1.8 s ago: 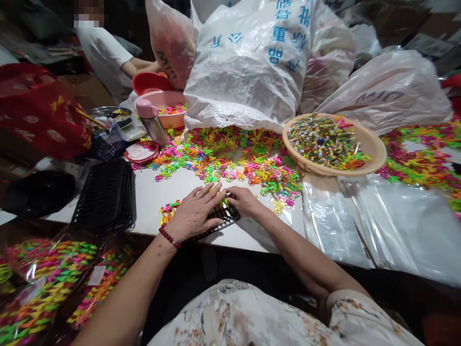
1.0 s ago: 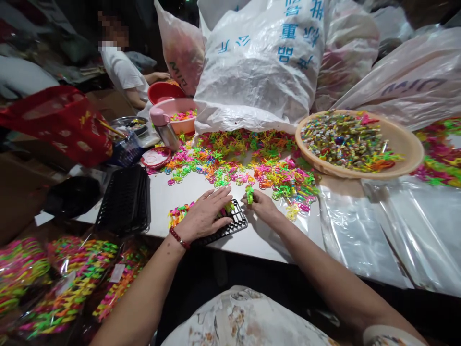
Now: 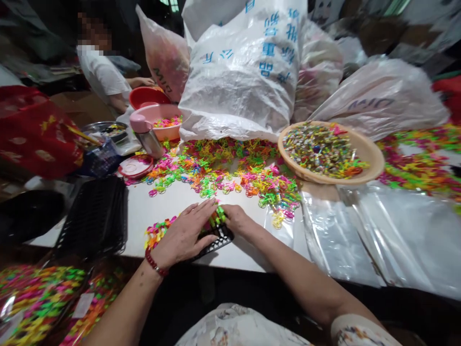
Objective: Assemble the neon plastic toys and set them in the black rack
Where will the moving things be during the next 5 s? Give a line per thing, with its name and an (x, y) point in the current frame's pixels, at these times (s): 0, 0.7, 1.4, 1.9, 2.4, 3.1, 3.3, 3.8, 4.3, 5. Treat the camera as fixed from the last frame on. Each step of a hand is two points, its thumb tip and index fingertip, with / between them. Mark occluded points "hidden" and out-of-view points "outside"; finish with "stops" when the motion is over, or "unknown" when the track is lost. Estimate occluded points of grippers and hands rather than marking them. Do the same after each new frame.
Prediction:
black slotted rack: (210, 241) (210, 241) (210, 241) (210, 241) (210, 235) (203, 227) (201, 227) (199, 221) (201, 217) (201, 217)
green and red toy bicycle: hidden hidden hidden hidden hidden (273, 190) (254, 202) (203, 241) (203, 242) (201, 246)
green toy bicycle with red wheels: hidden hidden hidden hidden (267, 198) (237, 216) stops
left hand: (215, 236)/(220, 206) (226, 235)/(226, 209) (225, 235)/(224, 200) (226, 238)/(227, 204) (222, 218)/(222, 194) (207, 198)/(204, 182) (184, 237)/(188, 216) (173, 250)/(181, 228) (167, 251)/(181, 227) (179, 253)/(186, 242)
right hand: (223, 217)/(216, 217) (281, 194)/(280, 191) (222, 211)/(224, 213) (225, 218)/(220, 216) (268, 198)/(262, 194) (268, 195)/(268, 198) (242, 208)/(245, 211) (190, 254)/(192, 257) (191, 256)/(188, 256) (190, 259)/(183, 254)

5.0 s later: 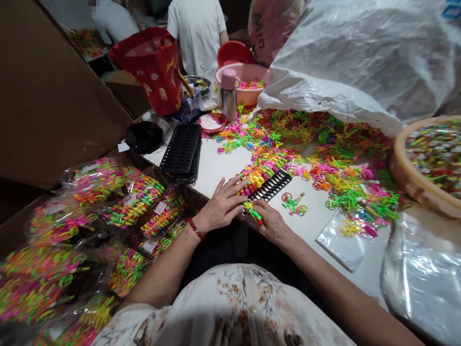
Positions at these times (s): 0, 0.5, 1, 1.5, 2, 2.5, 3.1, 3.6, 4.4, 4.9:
green and red toy bicycle: (252, 211) (250, 211) (252, 211) (243, 205) stops
green toy bicycle with red wheels: (294, 204) (294, 204) (281, 202) (267, 200) (249, 201) (248, 201) (257, 199) (255, 202) stops
left hand: (242, 207)/(249, 202) (238, 203)/(249, 199) (254, 216)/(259, 206) (248, 212)/(252, 192) (246, 212)/(250, 191) (244, 212)/(247, 190) (241, 211)/(246, 193) (228, 205)/(229, 193) (236, 209)/(239, 210) (237, 209)/(238, 212)
right hand: (247, 217)/(241, 210) (247, 215)/(242, 214) (287, 206)/(275, 199) (273, 208)/(268, 203) (247, 208)/(242, 207) (246, 208)/(244, 209) (252, 208)/(254, 204) (246, 206)/(244, 202) (249, 207)/(244, 206) (252, 208)/(242, 206)

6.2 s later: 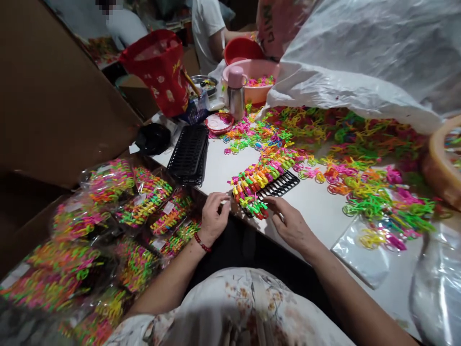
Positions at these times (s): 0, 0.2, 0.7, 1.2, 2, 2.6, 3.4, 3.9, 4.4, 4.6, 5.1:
left hand: (228, 202)/(231, 198) (239, 211)/(241, 208) (236, 200)/(237, 201) (240, 201)/(242, 201) (243, 199)/(245, 200) (246, 201)/(246, 198) (245, 200)/(242, 197) (251, 204)/(264, 187) (252, 209)/(267, 190) (267, 217)/(279, 198) (265, 214)/(269, 210)
right hand: (269, 213)/(260, 201) (262, 216)/(254, 206) (259, 221)/(255, 204) (246, 204)/(246, 204) (253, 206)/(250, 207) (253, 206)/(251, 203) (255, 211)/(259, 193) (256, 208)/(254, 188) (268, 217)/(266, 198) (261, 212)/(257, 205) (287, 219)/(282, 213)

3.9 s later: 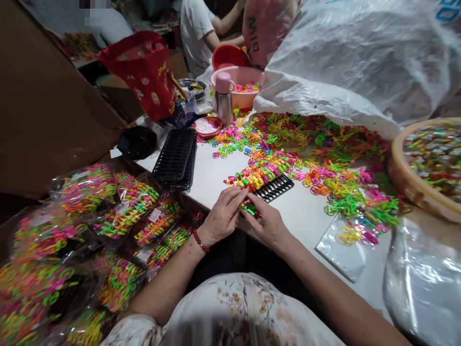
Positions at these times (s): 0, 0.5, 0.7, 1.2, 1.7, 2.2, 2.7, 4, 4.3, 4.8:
black slotted rack: (266, 188) (266, 188) (266, 188) (266, 188) (266, 188) (260, 199) (265, 195) stops
lime green toy bicycle: hidden hidden hidden hidden (351, 215) (288, 198) (247, 204) hidden hidden hidden
bright green toy bicycle: hidden hidden hidden hidden hidden hidden hidden (321, 209) (280, 206) (261, 201)
left hand: (240, 209)/(252, 191) (241, 214)/(255, 194) (256, 220)/(267, 202) (254, 218)/(257, 213) (249, 216)/(250, 197) (246, 215)/(245, 193) (244, 215)/(240, 190) (250, 214)/(257, 197) (251, 214)/(256, 195) (247, 213)/(251, 189)
right hand: (245, 212)/(243, 193) (257, 220)/(255, 202) (250, 215)/(246, 208) (275, 221)/(270, 216) (349, 219)/(345, 224) (283, 209)/(282, 212) (242, 212)/(238, 208) (331, 216)/(323, 212) (281, 209)/(279, 213) (257, 204)/(252, 205)

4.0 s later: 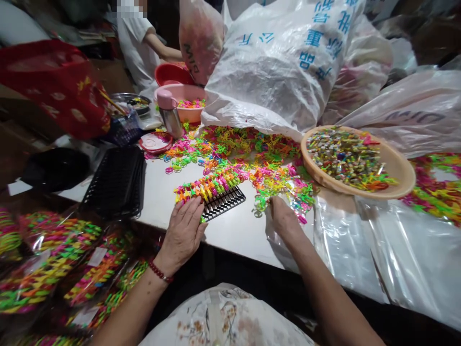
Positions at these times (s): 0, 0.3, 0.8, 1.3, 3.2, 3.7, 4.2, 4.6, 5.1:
bright green toy bicycle: (261, 203) (226, 209) (209, 209) (204, 213) hidden hidden hidden (202, 216) (202, 216)
yellow toy bicycle: hidden hidden hidden hidden hidden hidden (255, 185) (225, 195) (205, 207)
left hand: (204, 223)/(207, 205) (204, 223)/(205, 203) (200, 223)/(198, 199) (201, 223)/(200, 198) unknown
right hand: (271, 207)/(266, 205) (231, 211)/(231, 215) (210, 212)/(206, 213) (206, 219)/(200, 218) unknown

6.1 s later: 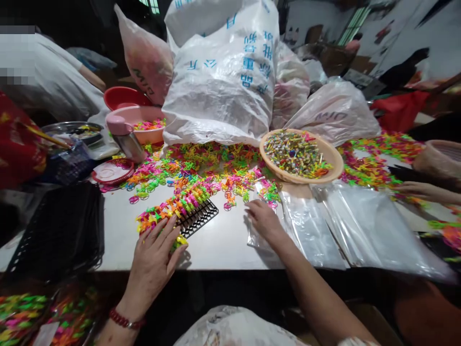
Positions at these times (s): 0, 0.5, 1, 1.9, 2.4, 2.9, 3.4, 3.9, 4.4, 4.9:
yellow toy bicycle with green wheels: hidden hidden hidden (242, 193) (216, 228) (206, 232) (214, 234) (217, 234) (222, 235) (223, 227)
left hand: (183, 243)/(183, 227) (180, 246)/(180, 231) (179, 245)/(180, 230) (175, 239)/(171, 219) (209, 234)/(208, 224) (204, 223)/(205, 232) (211, 225)/(212, 233) (215, 226)/(215, 236) (218, 228)/(217, 238) (221, 221)/(218, 227)
right hand: (245, 210)/(242, 206) (264, 192)/(262, 191) (251, 185)/(248, 185) (242, 194)/(245, 189) (224, 223)/(216, 219) (217, 238)/(214, 231) (219, 237)/(215, 242) (223, 236)/(223, 248) (224, 244)/(231, 258) (277, 201)/(276, 206)

